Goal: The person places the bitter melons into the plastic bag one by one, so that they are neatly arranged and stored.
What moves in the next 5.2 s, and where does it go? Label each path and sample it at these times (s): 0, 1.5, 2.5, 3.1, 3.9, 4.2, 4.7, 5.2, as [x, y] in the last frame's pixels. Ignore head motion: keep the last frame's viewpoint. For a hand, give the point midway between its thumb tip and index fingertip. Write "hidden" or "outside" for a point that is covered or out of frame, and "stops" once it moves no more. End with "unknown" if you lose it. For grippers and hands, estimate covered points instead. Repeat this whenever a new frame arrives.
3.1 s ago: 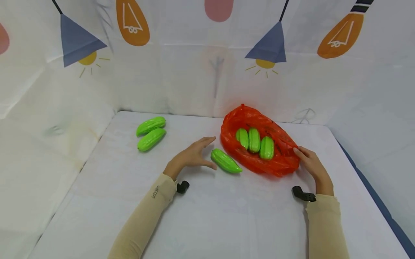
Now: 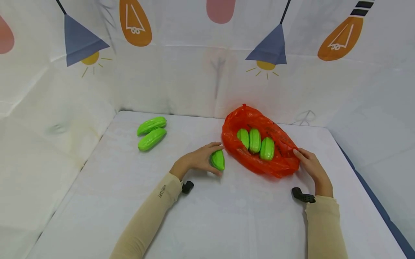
green bitter melon: [218, 159] [225, 162] [251, 144] [266, 148] [269, 150] [264, 152] stops
left hand: [224, 162] [231, 162] [257, 145] [271, 148] [274, 150] [269, 153] [267, 153] [262, 148]

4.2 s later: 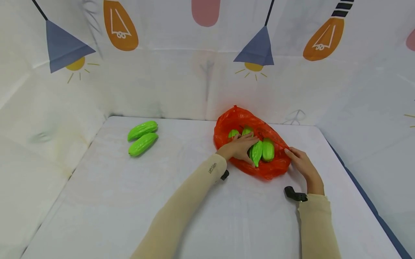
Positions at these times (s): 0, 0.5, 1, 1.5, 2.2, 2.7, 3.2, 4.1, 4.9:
green bitter melon: [143, 144] [143, 144] [143, 144] [143, 144] [143, 144] [142, 144] [140, 144] [146, 146] [170, 151]
green bitter melon: [143, 129] [143, 129] [143, 129] [143, 129] [143, 129] [143, 129] [142, 128] [141, 127] [167, 134]
left hand: [260, 153] [259, 153] [253, 149] [231, 140] [197, 140] [164, 131] [145, 134] [145, 136] [173, 144]

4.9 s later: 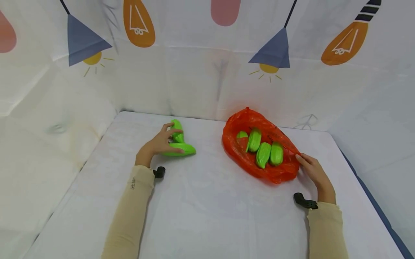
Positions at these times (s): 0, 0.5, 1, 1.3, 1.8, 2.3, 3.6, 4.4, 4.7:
green bitter melon: [180, 150] [197, 154] [206, 167] [210, 159] [215, 158] [223, 157] [249, 138] [261, 142] [263, 143]
green bitter melon: [177, 132] [192, 134] stops
left hand: [182, 142] [203, 147] [210, 162] [216, 160] [218, 161] [224, 159] [254, 140] [267, 144] [268, 146]

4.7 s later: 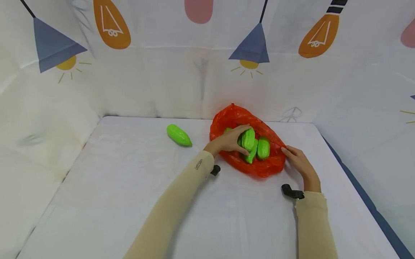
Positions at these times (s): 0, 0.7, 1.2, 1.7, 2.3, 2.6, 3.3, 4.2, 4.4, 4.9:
green bitter melon: [179, 135] [179, 135] [179, 135] [179, 135] [179, 135] [179, 135] [174, 134] stops
left hand: [253, 141] [251, 140] [244, 140] [232, 138] [209, 130] [189, 127] [179, 133] [171, 131] [172, 133] [175, 133]

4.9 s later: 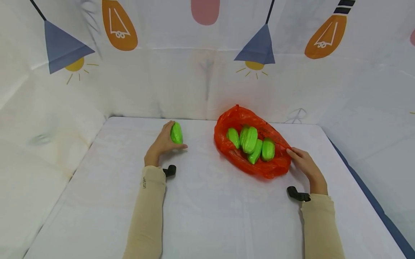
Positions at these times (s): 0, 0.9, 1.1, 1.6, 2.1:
green bitter melon: [176, 133] [207, 127] [220, 126] [240, 135] [244, 139]
left hand: [180, 133] [211, 127] [225, 127] [247, 137] [250, 141]

